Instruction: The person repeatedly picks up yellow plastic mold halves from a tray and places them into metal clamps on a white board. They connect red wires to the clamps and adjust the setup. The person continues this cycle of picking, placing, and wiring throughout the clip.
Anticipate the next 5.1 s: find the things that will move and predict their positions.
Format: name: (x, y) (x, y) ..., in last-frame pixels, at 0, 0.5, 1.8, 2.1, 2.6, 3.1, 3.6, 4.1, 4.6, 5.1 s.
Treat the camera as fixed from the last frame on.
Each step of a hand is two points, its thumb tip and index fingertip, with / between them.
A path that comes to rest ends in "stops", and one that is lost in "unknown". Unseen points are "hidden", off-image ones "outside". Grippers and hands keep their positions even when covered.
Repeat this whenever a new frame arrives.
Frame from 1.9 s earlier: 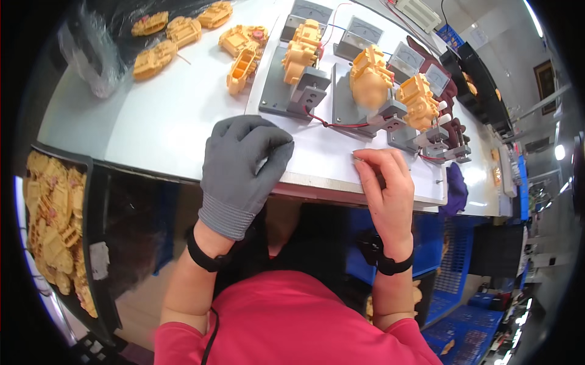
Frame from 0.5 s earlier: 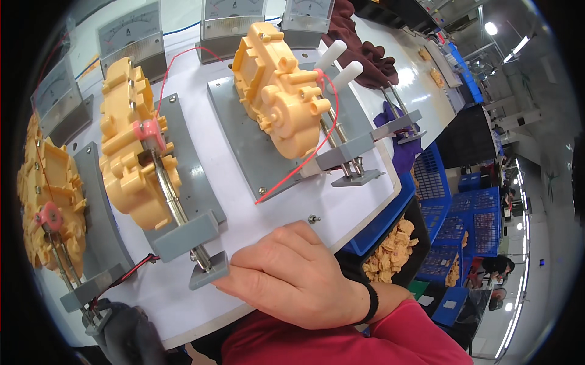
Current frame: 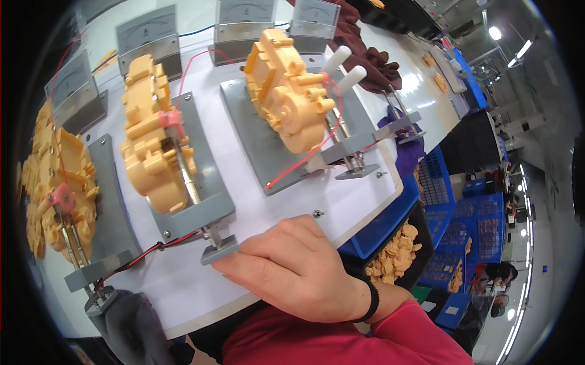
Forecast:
yellow plastic gearbox housing: (66, 187) (66, 187) (66, 187) (69, 155) (68, 171) (70, 188) stops
grey clamp plunger handle: (100, 298) (100, 298) hidden (93, 274) (87, 270) (98, 280) hidden hidden hidden hidden
left hand: (140, 312)/(132, 301) (162, 294)/(149, 290) (44, 253)/(39, 187) (34, 189)/(45, 143) (30, 192)/(42, 144) (128, 335)/(98, 299) (146, 325)/(127, 298) (139, 301)/(122, 272) (133, 297)/(117, 268) (128, 296)/(112, 264)
right hand: (252, 280)/(227, 258) (254, 254)/(244, 242) (129, 289)/(99, 236) (114, 289)/(81, 244) (113, 295)/(78, 253) (134, 312)/(95, 275) (141, 342)/(96, 308) (133, 344)/(91, 310) (150, 332)/(103, 298) (150, 331)/(102, 297)

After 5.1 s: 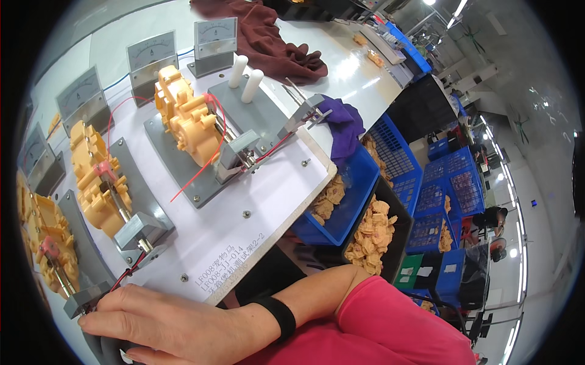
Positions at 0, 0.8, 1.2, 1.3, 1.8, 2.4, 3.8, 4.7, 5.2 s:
yellow plastic gearbox housing: (51, 239) (51, 239) (51, 239) (51, 239) (43, 214) (307, 305) hidden hidden hidden
grey clamp plunger handle: hidden hidden hidden (93, 298) (102, 321) (92, 310) stops
left hand: (125, 333)/(104, 307) (125, 334)/(102, 307) (146, 326)/(130, 308) (144, 326)/(132, 313) (62, 217)/(41, 175) (299, 352)/(282, 303) (164, 338)/(147, 326) (133, 333)/(124, 316) (138, 326)/(126, 317)
right hand: (142, 351)/(92, 321) (142, 351)/(92, 318) (140, 335)/(91, 297) (140, 336)/(90, 296) (132, 342)/(95, 317) (299, 289)/(266, 260) (197, 272)/(184, 265) (179, 279)/(184, 273) (175, 276)/(182, 270)

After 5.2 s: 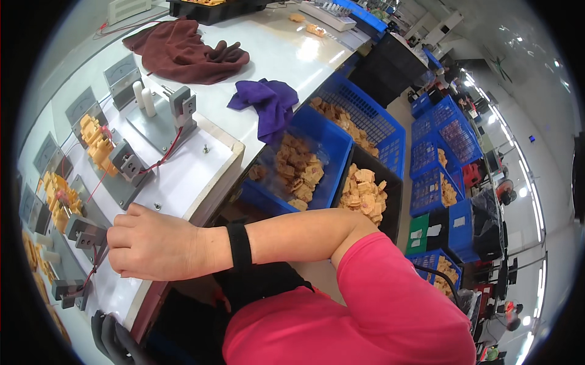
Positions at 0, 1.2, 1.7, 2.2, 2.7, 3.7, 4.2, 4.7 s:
yellow plastic gearbox housing: (61, 199) (76, 208) hidden hidden hidden hidden hidden hidden
grey clamp plunger handle: (90, 239) (99, 250) (89, 239) stops
left hand: (117, 322)/(112, 319) (79, 201)/(69, 199) unknown
right hand: (129, 272)/(129, 265) (111, 263)/(91, 238) (127, 237)/(94, 197) (171, 197)/(161, 188) (170, 199)/(166, 193) (171, 206)/(162, 192) (142, 192)/(133, 165) (165, 154)/(149, 127)

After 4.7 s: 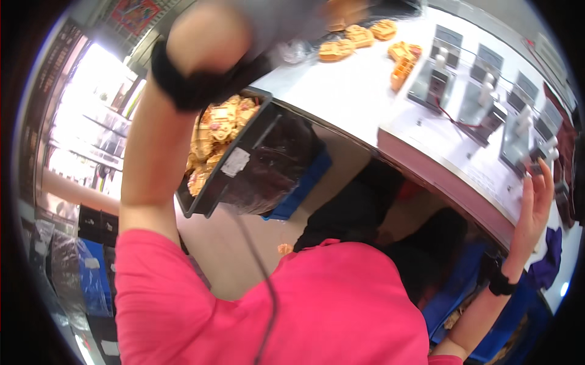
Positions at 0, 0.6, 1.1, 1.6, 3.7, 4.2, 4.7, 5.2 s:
yellow plastic gearbox housing: (335, 50) (335, 50) (334, 52) (352, 43) (396, 34) (413, 37) (433, 53) (432, 61)
grey clamp plunger handle: (437, 87) (437, 87) (437, 87) (430, 89) (424, 98) (424, 97) (420, 97) (430, 88)
left hand: (321, 22)/(345, 4) (291, 81)/(293, 63) (345, 64)/(334, 41) (328, 28)/(347, 27) (375, 26)/(395, 42) (404, 18)/(399, 16) (422, 63)/(432, 48) (399, 81)/(389, 66)
right hand: (528, 182)/(538, 162) (532, 185)/(548, 166) (544, 195)/(558, 181) (434, 110)/(445, 92) (414, 109)/(424, 96) (414, 108)/(423, 93) (410, 108)/(420, 95) (430, 122)/(450, 100)

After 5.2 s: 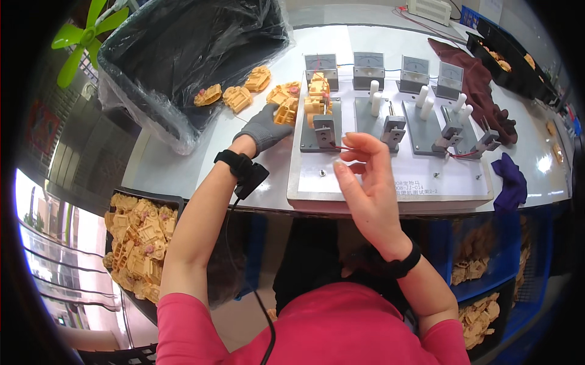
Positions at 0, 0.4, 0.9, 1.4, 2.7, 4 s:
yellow plastic gearbox housing: (286, 110) (240, 131) (220, 169) (221, 169) (303, 68) (378, 100)
left hand: (292, 126)/(277, 113) (224, 125)/(240, 118) (206, 151)/(224, 147) (203, 169)/(222, 159) (275, 55)/(323, 78) (340, 46)/(331, 35)
right hand: (336, 169)/(348, 136) (404, 158)/(414, 135) (344, 183)/(342, 170) (322, 172)/(329, 165) (386, 155)/(392, 128) (393, 157)/(401, 145)

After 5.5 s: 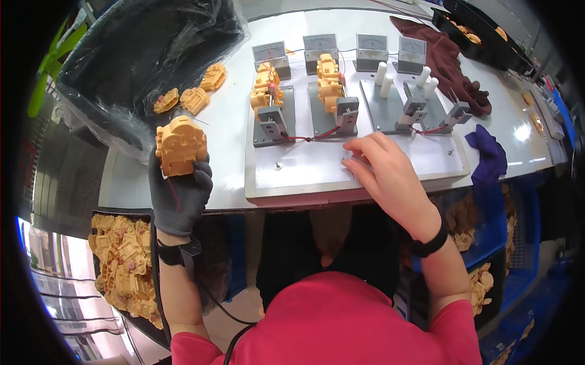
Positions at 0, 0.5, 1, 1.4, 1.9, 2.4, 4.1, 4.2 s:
yellow plastic gearbox housing: (181, 145) (171, 182) (173, 205) (228, 168) (190, 176) (174, 184) (357, 50) (362, 54)
grey clamp plunger handle: (415, 114) (415, 114) (415, 114) (415, 114) (426, 116) (428, 116) (413, 126) (410, 127)
left hand: (157, 149)/(195, 135) (146, 190)/(179, 168) (147, 219)/(174, 191) (180, 186)/(215, 168) (171, 202)/(189, 180) (168, 206)/(177, 179) (331, 59)/(357, 41) (344, 62)/(368, 45)
right hand: (351, 163)/(355, 153) (360, 161)/(363, 147) (348, 67)/(349, 60) (425, 105)/(421, 76) (425, 127)/(430, 105) (431, 124)/(431, 106) (412, 135)/(416, 122) (409, 136)/(414, 123)

